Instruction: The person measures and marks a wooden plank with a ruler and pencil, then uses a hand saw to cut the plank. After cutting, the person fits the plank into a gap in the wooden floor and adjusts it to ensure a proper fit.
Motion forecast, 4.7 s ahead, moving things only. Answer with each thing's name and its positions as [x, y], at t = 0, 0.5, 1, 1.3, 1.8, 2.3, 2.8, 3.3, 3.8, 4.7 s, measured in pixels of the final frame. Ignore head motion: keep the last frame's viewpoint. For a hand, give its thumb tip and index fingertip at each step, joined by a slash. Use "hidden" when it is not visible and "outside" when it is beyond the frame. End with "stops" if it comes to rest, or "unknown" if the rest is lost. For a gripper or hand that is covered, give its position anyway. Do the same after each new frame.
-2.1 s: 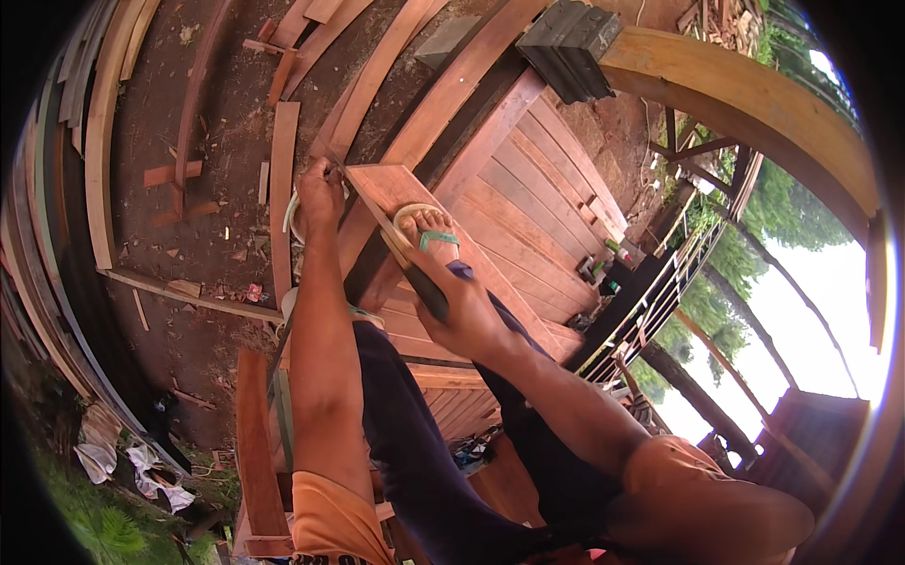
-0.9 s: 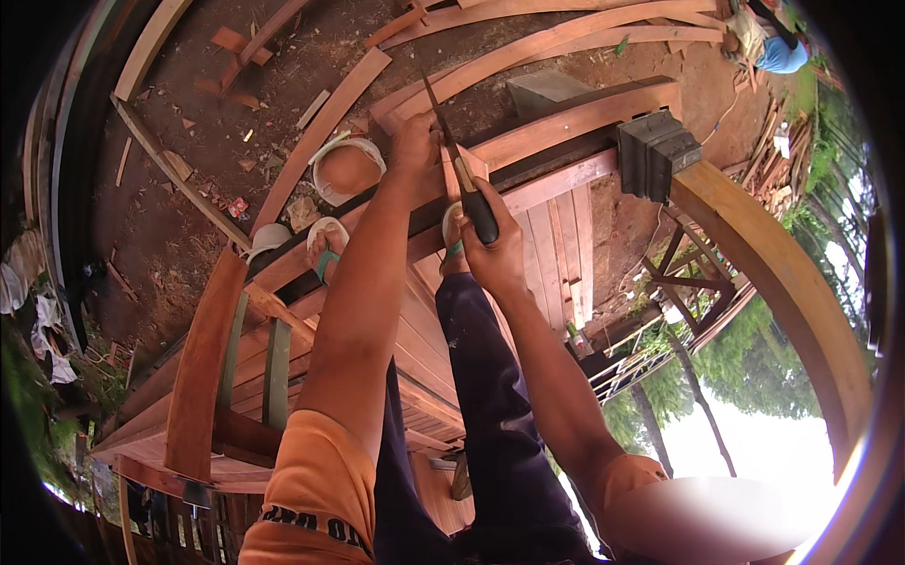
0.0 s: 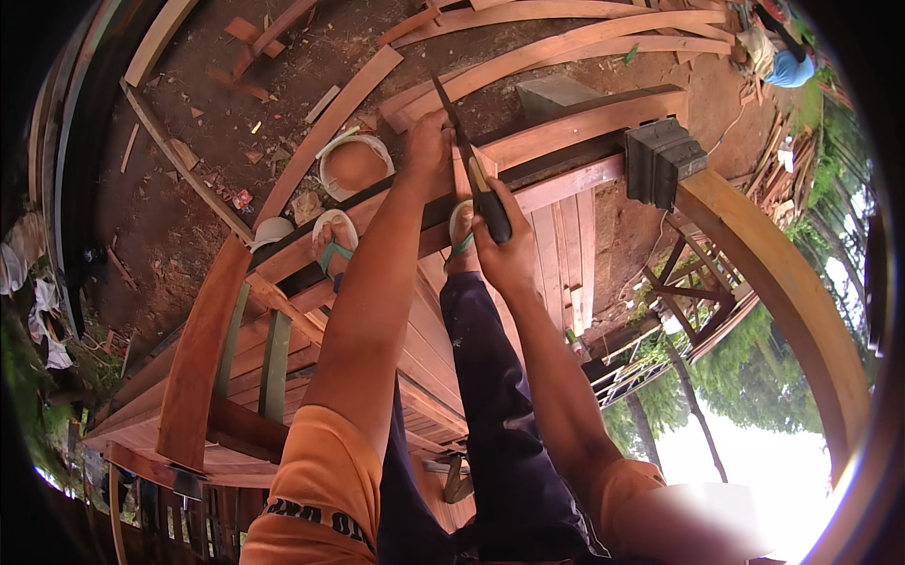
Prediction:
hand saw with black and yellow handle: [468, 153] [475, 194] [494, 272] [460, 163] [478, 221] [501, 254] [501, 247] [489, 235] [476, 186] [468, 169]
long reddish wooden plank: [467, 181] [471, 177] [498, 266] [510, 288] [503, 282] [476, 184] [467, 178] [474, 177] stops
left hand: [448, 134]/[448, 129] [442, 126]/[442, 122] [429, 127]/[428, 125] [423, 126]/[422, 125] [423, 128]/[421, 126] [436, 128]/[435, 129] [442, 130]/[442, 129] stops
right hand: [481, 233]/[493, 193] [497, 277]/[508, 236] [500, 332]/[514, 291] [455, 232]/[468, 192] [481, 300]/[496, 254] [515, 318]/[527, 272] [519, 310]/[528, 264] [507, 295]/[518, 255] [495, 257]/[505, 218] [486, 246]/[496, 211]

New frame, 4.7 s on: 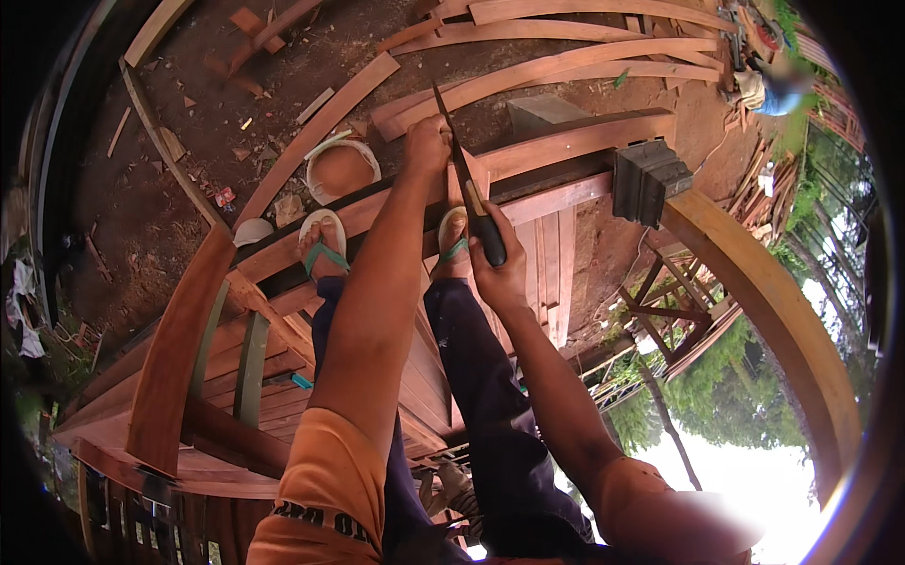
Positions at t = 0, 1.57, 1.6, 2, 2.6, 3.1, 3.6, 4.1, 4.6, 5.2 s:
hand saw with black and yellow handle: [465, 177] [459, 176] [463, 186] [508, 192] [436, 177] [438, 220] [160, 464] [200, 432] [190, 451] [190, 451]
long reddish wooden plank: [470, 181] [451, 201] stops
left hand: [442, 137]/[444, 135] [428, 332]/[397, 291] [426, 332]/[394, 291] [446, 316]/[420, 275] [434, 316]/[402, 272] [331, 455]/[285, 461] [311, 417]/[280, 445] [307, 427]/[270, 449] [288, 421]/[253, 438] [514, 379]/[513, 378]
right hand: [477, 255]/[490, 220] [503, 182]/[522, 159] [514, 199]/[534, 170] [604, 223]/[609, 184] [479, 192]/[491, 160] [469, 260]/[457, 198] [273, 484]/[256, 490] [269, 455]/[242, 459] [407, 438]/[381, 429] [498, 416]/[479, 410]

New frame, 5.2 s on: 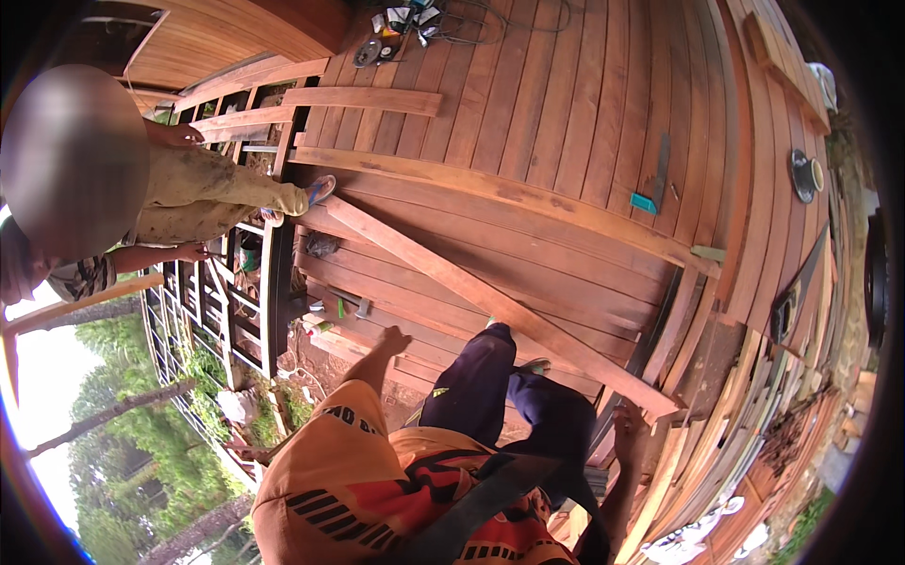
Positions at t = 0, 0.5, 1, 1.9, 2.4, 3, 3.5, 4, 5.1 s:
long reddish wooden plank: [488, 299] [482, 299] [457, 323] [497, 218] [547, 205] [571, 185] [578, 179] stops
left hand: [417, 338]/[400, 329] [487, 297]/[479, 283] [494, 308]/[489, 294] [521, 249]/[505, 237] [422, 170]/[415, 165] [432, 173]/[419, 158] [422, 180]/[439, 156] [421, 175]/[435, 153] [420, 174]/[431, 144]
right hand: [618, 415]/[623, 399] [587, 387]/[593, 379] [618, 380]/[613, 385] [686, 340]/[685, 331] [632, 265]/[632, 259] [633, 233]/[629, 229] [634, 227]/[629, 226] [633, 228]/[628, 226] [674, 248]/[665, 245]

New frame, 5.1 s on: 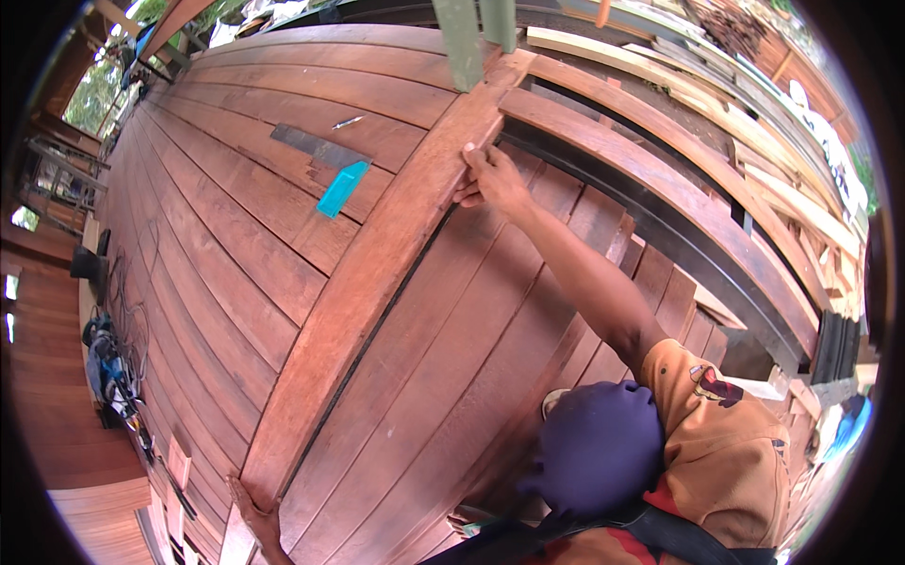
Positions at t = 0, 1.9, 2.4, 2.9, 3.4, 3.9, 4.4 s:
long reddish wooden plank: [361, 290] [358, 342] [330, 420] [338, 415] [324, 374] [379, 303] [425, 305]
left hand: [276, 504]/[233, 478] [282, 470]/[251, 461] [311, 454]/[253, 457] [311, 453]/[256, 453] [326, 426]/[257, 407] [403, 358]/[319, 301] [417, 314]/[346, 262]
right hand: [466, 144]/[466, 164] [482, 145]/[476, 166] [527, 125]/[520, 128] [523, 118]/[518, 122] [540, 120]/[527, 123] [483, 146]/[477, 171] [478, 180]/[470, 148]

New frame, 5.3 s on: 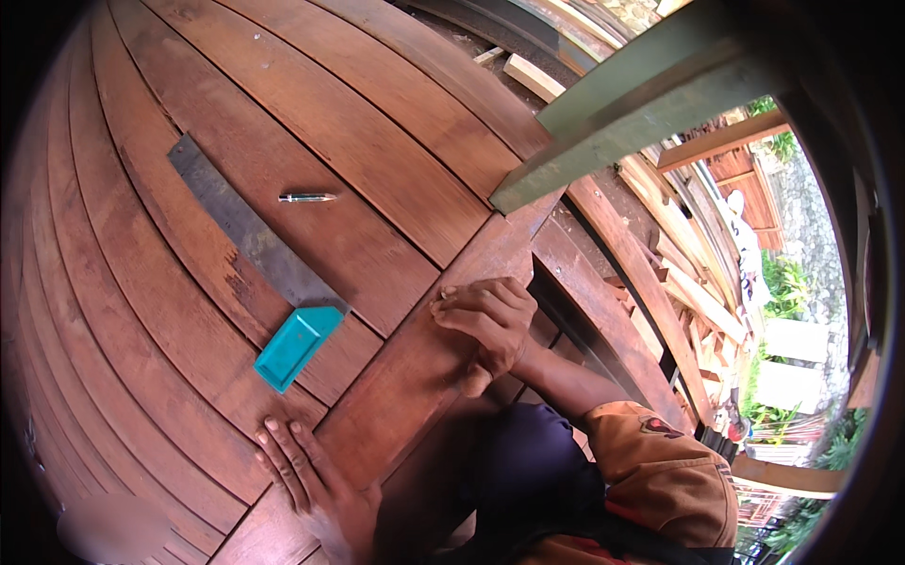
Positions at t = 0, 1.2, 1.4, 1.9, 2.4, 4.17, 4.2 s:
long reddish wooden plank: [361, 438] [376, 450] [381, 432] [385, 545] [450, 487] stops
steel try square with teal handle: [263, 250] [263, 250] [263, 250] [263, 250] [247, 206] [460, 352] [460, 354]
left hand: [370, 455]/[292, 423] [339, 431]/[307, 396] [339, 434]/[311, 398] [364, 412]/[313, 387] [251, 234]/[195, 224] [393, 425]/[405, 385] [393, 426]/[405, 387]
right hand: [460, 401]/[443, 314] [518, 357]/[520, 324] [474, 342]/[458, 341] [469, 417]/[458, 406] [508, 431]/[499, 418] [480, 295]/[456, 282] [480, 297]/[456, 284]

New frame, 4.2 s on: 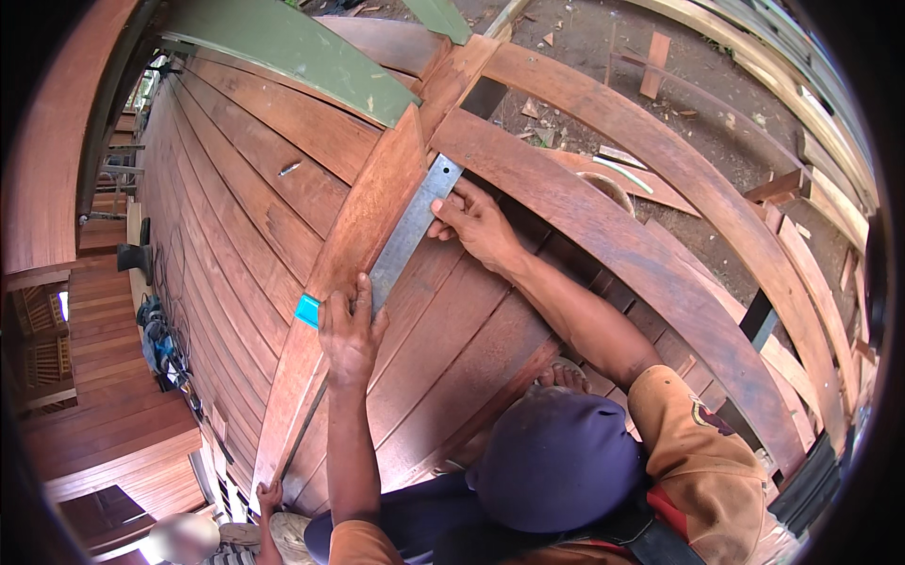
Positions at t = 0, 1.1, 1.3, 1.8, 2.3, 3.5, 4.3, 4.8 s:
steel try square with teal handle: [400, 247] [403, 240] [405, 239] [405, 238] [403, 238] [343, 398] [247, 433] [238, 345]
left hand: [378, 312]/[362, 274] [387, 304]/[368, 272] [386, 304]/[366, 272] [386, 302]/[366, 272] [386, 303]/[365, 272] [359, 442]/[360, 435] [245, 445]/[253, 440] [276, 482]/[282, 472]
right hand: [432, 198]/[424, 191] [436, 196]/[428, 186] [435, 197]/[427, 188] [434, 197]/[427, 192] [433, 197]/[426, 190] [272, 306]/[266, 273] [257, 428]/[264, 410] [246, 343]/[248, 324]

